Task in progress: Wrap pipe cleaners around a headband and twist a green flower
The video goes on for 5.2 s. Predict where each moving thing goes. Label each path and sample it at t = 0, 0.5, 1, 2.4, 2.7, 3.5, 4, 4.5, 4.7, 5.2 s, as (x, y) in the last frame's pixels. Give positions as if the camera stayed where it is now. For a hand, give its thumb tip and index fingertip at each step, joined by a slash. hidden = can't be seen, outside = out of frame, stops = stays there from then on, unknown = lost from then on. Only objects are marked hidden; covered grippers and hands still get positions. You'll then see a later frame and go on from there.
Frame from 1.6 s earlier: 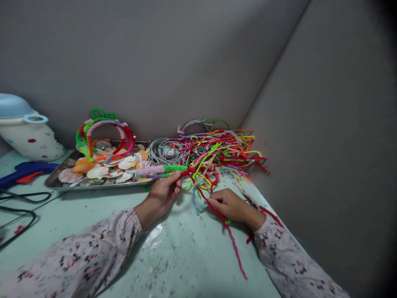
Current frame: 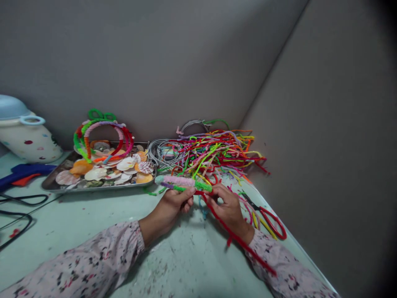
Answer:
multicolored fuzzy headband: (183, 183) (184, 193) (187, 199) (188, 207) (186, 208) (184, 205) (187, 209) (180, 226) (180, 217) (177, 196)
long red pipe cleaner: (236, 237) (249, 204) (249, 211) (245, 216) (244, 216) (231, 173) (213, 174) (218, 171) (216, 172) (224, 182)
left hand: (195, 190)/(193, 201) (195, 194)/(194, 197) (197, 189)/(194, 197) (199, 189)/(198, 195) (199, 189)/(197, 197) (198, 188)/(193, 199) (201, 193)/(198, 198) (202, 198)/(203, 200) (202, 197)/(199, 203) (199, 193)/(194, 203)
right hand: (207, 196)/(207, 199) (206, 197)/(205, 198) (206, 196)/(206, 197) (207, 194)/(203, 194) (204, 196)/(204, 190) (207, 190)/(205, 198) (207, 194)/(206, 201) (206, 194)/(207, 202) (206, 195)/(207, 204) (207, 201)/(204, 189)

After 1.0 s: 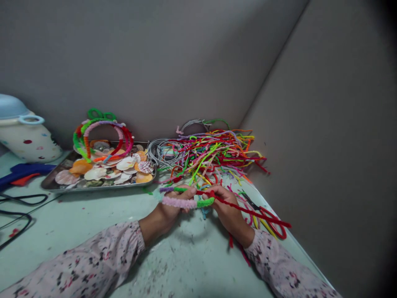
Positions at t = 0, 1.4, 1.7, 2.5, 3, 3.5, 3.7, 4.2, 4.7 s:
multicolored fuzzy headband: (187, 199) (188, 207) (186, 208) (184, 205) (187, 209) (180, 225) (180, 217) (177, 196) (188, 175)
long red pipe cleaner: (249, 211) (245, 215) (244, 215) (231, 173) (213, 174) (218, 170) (216, 171) (224, 181) (234, 199)
left hand: (197, 189)/(194, 197) (199, 189)/(198, 195) (199, 188)/(197, 196) (198, 188)/(193, 198) (201, 193)/(198, 198) (202, 197)/(203, 199) (202, 196)/(199, 203) (199, 193)/(194, 203) (198, 193)/(193, 205)
right hand: (206, 196)/(206, 197) (207, 193)/(203, 194) (204, 195)/(204, 190) (207, 189)/(204, 198) (207, 193)/(206, 200) (206, 193)/(207, 202) (206, 195)/(207, 204) (207, 201)/(204, 189) (202, 204)/(203, 200)

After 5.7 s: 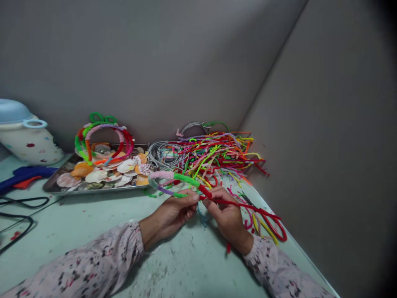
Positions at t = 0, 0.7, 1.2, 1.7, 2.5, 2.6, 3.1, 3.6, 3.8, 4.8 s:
multicolored fuzzy headband: (178, 185) (179, 176) (180, 175) (180, 178) (181, 179) (181, 179) (181, 180) (185, 182) (188, 186) (185, 198)
long red pipe cleaner: (242, 206) (239, 204) (238, 214) (235, 221) (228, 233) (223, 233) (218, 240) (221, 241) (219, 239) (201, 207)

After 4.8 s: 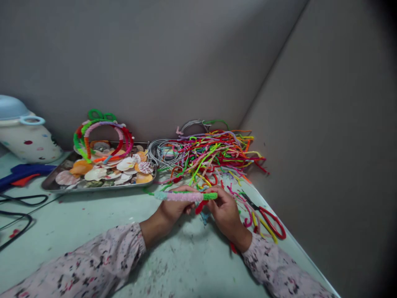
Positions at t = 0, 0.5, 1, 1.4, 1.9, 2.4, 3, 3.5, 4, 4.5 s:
multicolored fuzzy headband: (185, 196) (186, 198) (186, 208) (186, 205) (180, 185) (180, 179) (178, 188) (180, 215) (182, 223) (185, 226)
long red pipe cleaner: (201, 206) (199, 211) (203, 218) (204, 213) (195, 187) (201, 191) (203, 171) (207, 164) (219, 172) (241, 196)
left hand: (199, 195)/(199, 198) (199, 196)/(199, 198) (201, 193)/(199, 199) (201, 194)/(199, 197) (195, 190)/(194, 197) (196, 190)/(192, 199) (197, 194)/(194, 200) (199, 192)/(197, 198) (199, 192)/(199, 192) (203, 202)/(202, 191)
right hand: (207, 198)/(205, 196) (207, 196)/(206, 197) (207, 196)/(206, 196) (207, 194)/(206, 198) (204, 195)/(204, 192) (204, 196)/(203, 194) (205, 196)/(203, 196) (206, 197)/(207, 188) (210, 191)/(204, 191) (207, 197)/(203, 195)

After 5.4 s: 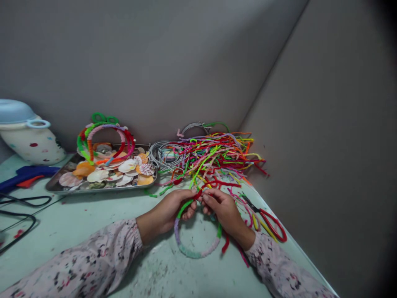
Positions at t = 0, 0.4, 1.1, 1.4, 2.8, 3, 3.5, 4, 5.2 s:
multicolored fuzzy headband: (198, 226) (193, 230) (190, 233) (191, 234) (194, 207) (194, 207) (194, 209) (191, 214) (193, 218)
long red pipe cleaner: (218, 183) (214, 184) (226, 195) (225, 197) (215, 177) (216, 179) (217, 178) (216, 179) (219, 181)
red and yellow handled scissors: (262, 218) (262, 218) (262, 218) (262, 218) (258, 214) (256, 210) (275, 204) (215, 211) (204, 204)
left hand: (197, 192)/(198, 202) (196, 190)/(196, 198) (196, 190)/(192, 202) (196, 189)/(192, 200) (189, 183)/(192, 180) (189, 185)/(191, 179) (188, 186)/(190, 183) (189, 187)/(190, 187) (191, 192)/(192, 191)
right hand: (203, 195)/(201, 197) (202, 201)/(196, 190) (200, 204)/(196, 191) (201, 203)/(198, 186) (255, 219)/(253, 212) (261, 215)/(254, 203) (274, 212)/(267, 198) (213, 215)/(210, 196) (197, 207)/(198, 190)

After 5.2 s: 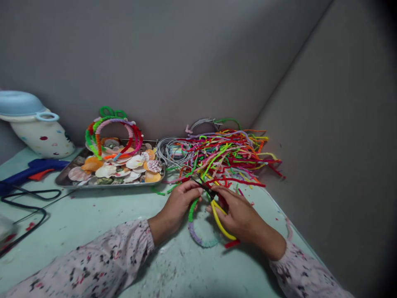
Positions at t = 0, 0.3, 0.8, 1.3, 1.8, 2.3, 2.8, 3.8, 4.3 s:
multicolored fuzzy headband: (205, 219) (206, 220) (206, 223) (207, 224) (208, 221) (212, 223) (213, 228) (213, 233) (217, 236)
red and yellow handled scissors: (218, 204) (218, 205) (218, 207) (218, 207) (246, 196) (250, 198) (255, 202) stops
left hand: (203, 191)/(204, 190) (203, 191)/(204, 191) (203, 192)/(202, 194) (203, 192)/(202, 194) (204, 191)/(205, 189) (208, 195)/(206, 196) (209, 199)/(208, 201) (211, 201)/(208, 202) (215, 208)/(212, 212)
right hand: (210, 207)/(210, 189) (210, 208)/(210, 191) (210, 210)/(209, 195) (210, 211)/(208, 195) (242, 197)/(238, 188) (230, 188)/(223, 183) (212, 191)/(208, 194) (210, 192)/(213, 200) (214, 194)/(215, 199)

